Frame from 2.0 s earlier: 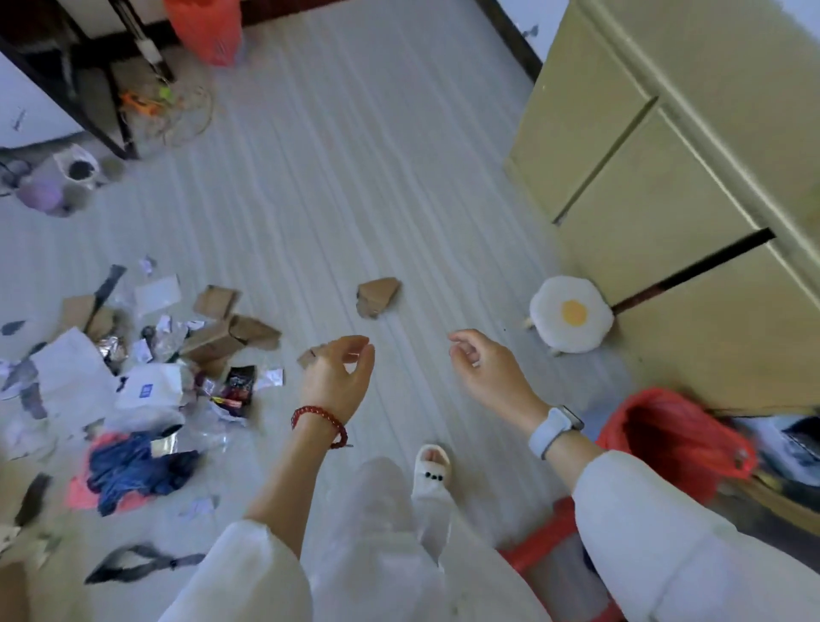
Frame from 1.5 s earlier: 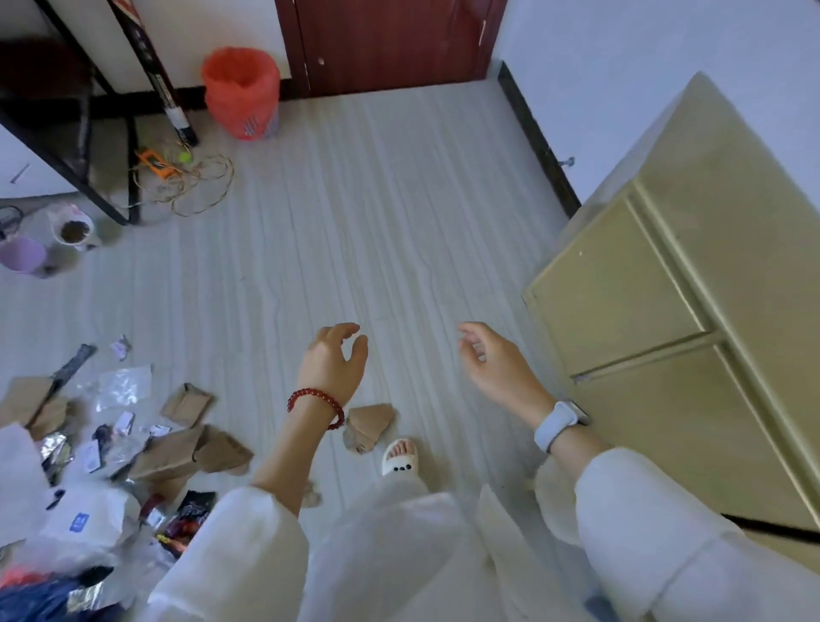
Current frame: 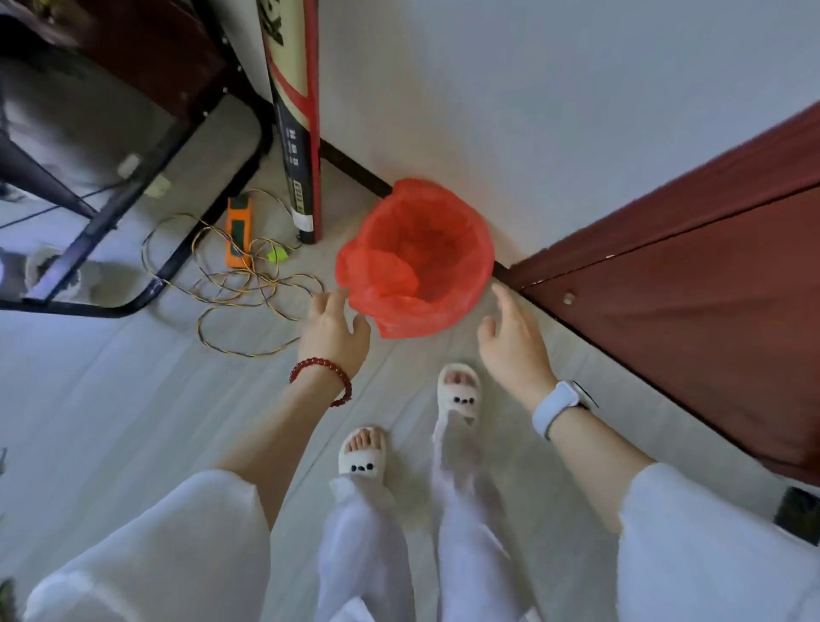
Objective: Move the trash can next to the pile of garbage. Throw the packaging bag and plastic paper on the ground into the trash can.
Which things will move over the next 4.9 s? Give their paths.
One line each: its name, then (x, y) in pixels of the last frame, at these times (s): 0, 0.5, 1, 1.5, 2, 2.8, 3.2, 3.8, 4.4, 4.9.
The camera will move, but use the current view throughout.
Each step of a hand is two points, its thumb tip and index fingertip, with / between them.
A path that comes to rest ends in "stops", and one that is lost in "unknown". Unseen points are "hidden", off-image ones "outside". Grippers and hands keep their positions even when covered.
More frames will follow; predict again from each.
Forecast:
trash can with red liner: (416, 257) (423, 264) (397, 334) (178, 584) outside outside outside outside outside outside
left hand: (357, 312)/(347, 285) (379, 262)/(352, 246) (304, 349)/(293, 346) outside outside outside outside outside outside outside
right hand: (487, 312)/(492, 275) (469, 249)/(468, 213) (437, 272)/(421, 243) (103, 518)/(46, 490) outside outside outside outside outside outside

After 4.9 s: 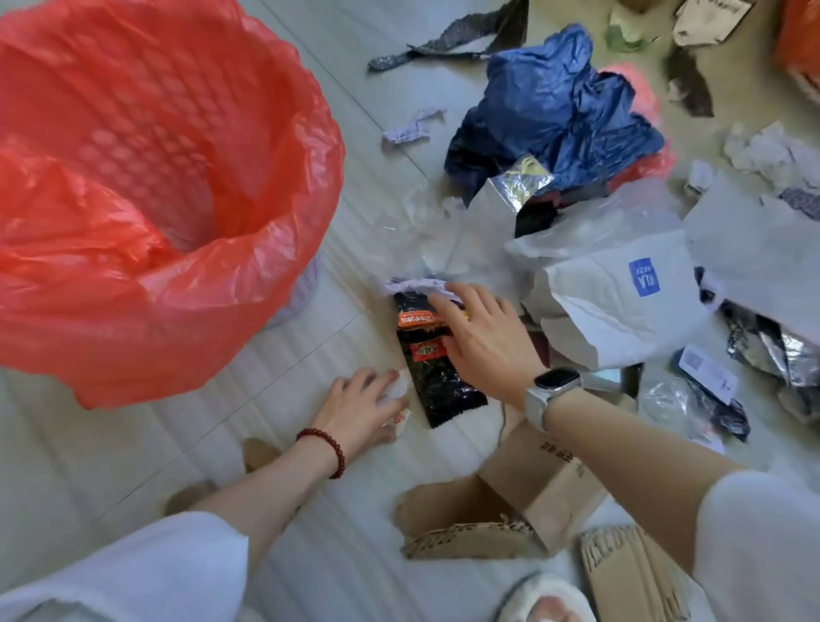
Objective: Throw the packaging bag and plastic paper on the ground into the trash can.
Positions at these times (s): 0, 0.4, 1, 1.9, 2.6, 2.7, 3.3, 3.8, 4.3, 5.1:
black and red snack bag: (436, 359) (429, 382) (451, 351) (546, 27) (205, 198) stops
small white paper scrap: (398, 400) (379, 393) (366, 427) (490, 52) hidden hidden hidden hidden hidden hidden
clear plastic wrapper: (442, 244) (442, 244) (442, 244) (442, 244) (442, 244) (442, 244) (442, 244) (436, 257) (514, 214) (476, 233)
left hand: (388, 454)/(400, 412) (353, 385)/(364, 383) (329, 448)/(354, 427) (407, 35)/(428, 23) (46, 112)/(59, 65) (99, 104)/(116, 62) (466, 297)/(478, 208) (462, 239)/(462, 219) (563, 164)/(494, 144) (502, 168)/(511, 169)
right hand: (458, 347)/(440, 304) (436, 330)/(427, 315) (487, 368)/(453, 328) (617, 17)/outside (200, 92)/(180, 35) (271, 61)/(245, 24) (567, 256)/(565, 224) (462, 261)/(472, 197) (532, 221)/(512, 233) (499, 260)/(485, 248)

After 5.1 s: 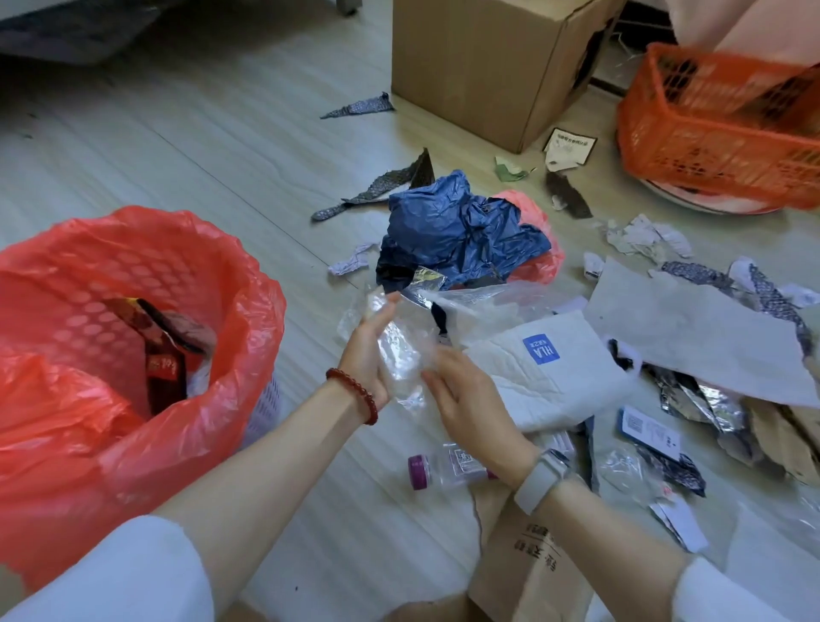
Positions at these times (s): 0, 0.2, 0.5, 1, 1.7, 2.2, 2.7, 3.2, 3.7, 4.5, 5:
trash can with red liner: (128, 372) (128, 372) (128, 372) (128, 372) (128, 372) (168, 379) (150, 354) stops
clear plastic wrapper: (404, 349) (405, 343) (385, 349) (337, 201) hidden hidden hidden hidden hidden hidden hidden
translucent white plastic bag: (500, 308) (500, 308) (500, 308) (428, 238) outside (160, 355) (168, 365) stops
white bag with blue logo: (541, 369) (541, 369) (541, 369) (541, 369) (541, 369) (541, 369) (541, 369) (541, 369) (499, 322) (429, 333) (419, 359)
bunch of white and red scraps: hidden hidden hidden hidden hidden hidden hidden hidden (511, 375) (511, 375) (495, 382)
left hand: (409, 300)/(417, 298) (437, 321)/(406, 304) (378, 321)/(376, 301) (336, 188)/(335, 145) (135, 423)/(106, 305) outside (3, 296)/outside (421, 375)/(434, 345) (537, 265)/(492, 258) (423, 326)/(406, 274) (403, 365)/(424, 328)
right hand: (423, 372)/(412, 362) (420, 384)/(425, 397) (465, 331)/(481, 274) (472, 210)/(485, 229) (52, 105)/outside (137, 433)/(120, 401) (138, 310)/(122, 315) (515, 415)/(484, 347) (568, 300)/(520, 284) (526, 359)/(527, 332) (483, 399)/(498, 373)

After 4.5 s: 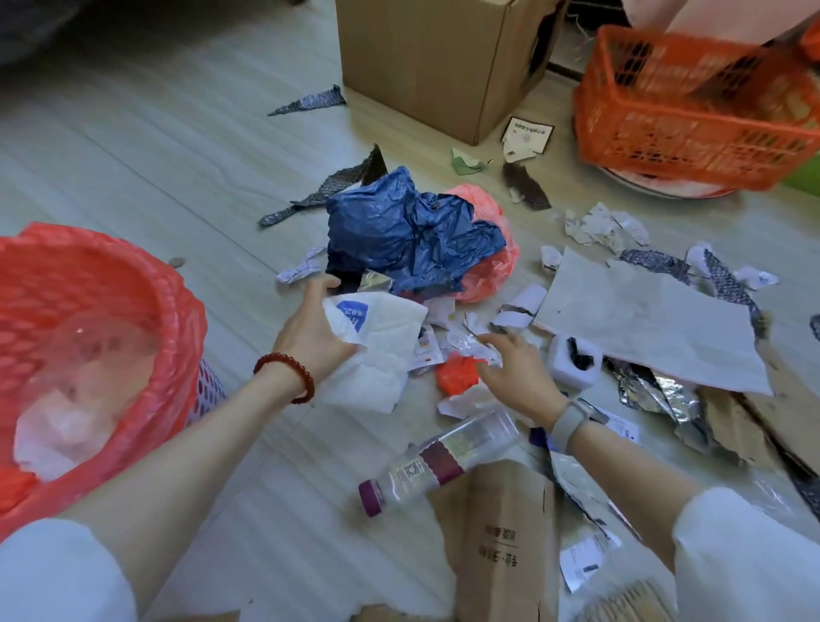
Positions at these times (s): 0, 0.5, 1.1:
white bag with blue logo: (369, 346) (362, 373) (370, 258)
bunch of white and red scraps: (461, 378) (452, 386) (499, 265)
left hand: (363, 339)/(343, 284) (346, 380)/(367, 339) (344, 277)/(350, 201)
right hand: (477, 363)/(479, 334) (440, 405)/(456, 376) (481, 278)/(488, 267)

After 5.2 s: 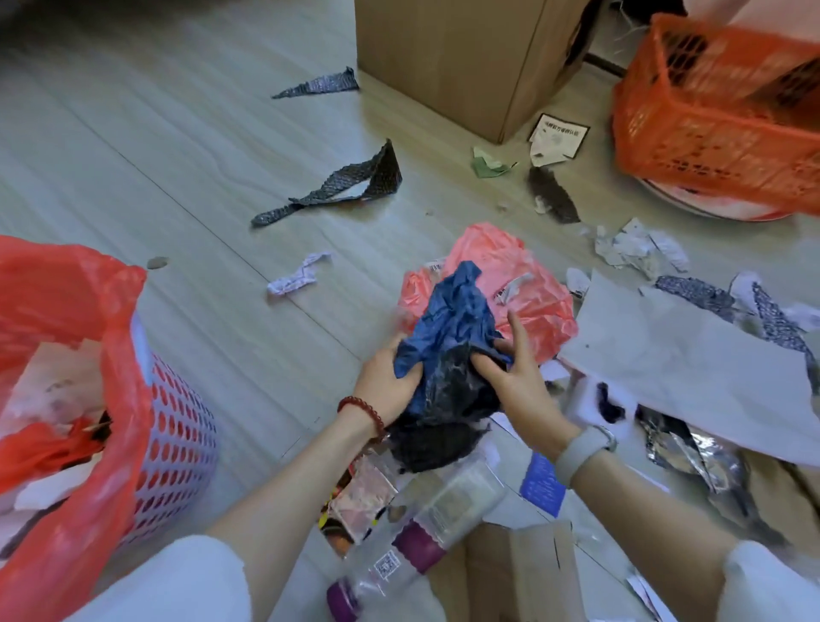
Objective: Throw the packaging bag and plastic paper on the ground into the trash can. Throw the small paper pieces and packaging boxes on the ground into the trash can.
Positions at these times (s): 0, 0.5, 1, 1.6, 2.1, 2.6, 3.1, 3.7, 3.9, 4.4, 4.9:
trash can with red liner: (83, 423) (83, 423) (83, 423) (83, 423) (142, 432) (166, 428) (86, 421) stops
crumpled blue plastic bag: (448, 346) (457, 349) (418, 344) (201, 153) (81, 413) (61, 440) (48, 419) stops
foil snack wrapper: (359, 500) (359, 500) (359, 500) (359, 500) (359, 500) (359, 500) (359, 500) (362, 507) (361, 498) (416, 460) (363, 444)
crumpled black wrapper: (436, 445) (419, 466) (439, 454) (439, 454) (439, 454) (439, 454) (439, 454) (421, 475) (440, 476) (472, 426) (458, 458)
folded white paper scrap: (379, 444) (379, 444) (379, 444) (379, 444) (379, 444) (379, 444) (379, 444) (379, 444) (379, 444) (410, 427) (370, 430)
crumpled white paper label: hidden hidden hidden hidden hidden hidden hidden (476, 394) (476, 394) (476, 394) (448, 418)
left hand: (424, 365)/(425, 353) (454, 373)/(433, 299) (387, 350)/(397, 306) outside/(135, 127) outside outside (244, 339)/(277, 299) (361, 495)/(361, 447) (342, 484)/(357, 464) (400, 452)/(400, 447) (356, 437)/(367, 408)
right hand: (468, 349)/(503, 304) (449, 366)/(444, 350) (428, 343)/(454, 273) (151, 240)/(113, 167) (65, 465)/outside (12, 541)/outside (354, 326)/(341, 327) (433, 482)/(413, 438) (452, 480)/(445, 440) (489, 427)/(489, 418) (483, 460)/(457, 429)

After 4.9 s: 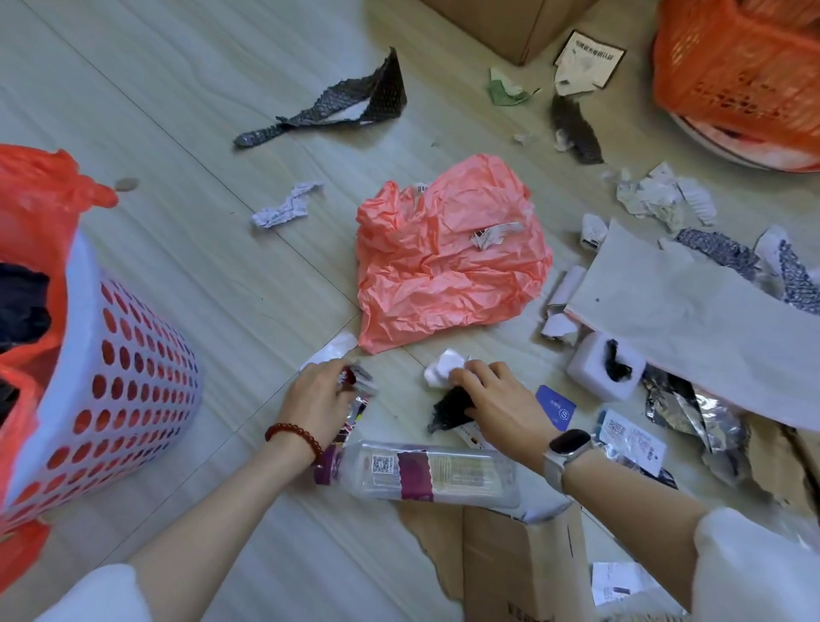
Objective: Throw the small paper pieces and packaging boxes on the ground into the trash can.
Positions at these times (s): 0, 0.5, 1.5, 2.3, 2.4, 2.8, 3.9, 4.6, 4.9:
foil snack wrapper: (355, 391) (338, 399) (348, 397) (367, 372) (375, 370) (368, 382) outside outside hidden
crumpled black wrapper: (452, 409) (453, 411) (473, 429) (507, 449) (503, 446) (485, 423) outside outside hidden
white paper strip: (331, 350) (347, 351) (358, 392) (379, 363) (388, 361) (383, 375) hidden hidden hidden
crumpled white paper label: (445, 368) (463, 361) (464, 407) (503, 413) (508, 414) (485, 416) outside hidden hidden
blue card tag: (555, 407) (555, 407) (555, 407) (555, 407) (555, 407) (555, 407) (555, 407) (555, 407) (552, 453)
left hand: (347, 384)/(360, 354) (318, 387)/(333, 373) (326, 405)/(336, 384) (337, 375)/(358, 358) (344, 376)/(368, 358) (348, 387)/(366, 371) outside (468, 398)/(475, 369) (492, 414)/(493, 386)
right hand: (478, 412)/(453, 380) (469, 401)/(451, 351) (476, 428)/(467, 415) (538, 487)/(515, 457) (543, 483)/(516, 455) (505, 421)/(497, 403) outside (539, 403)/(526, 383) (532, 482)/(554, 428)

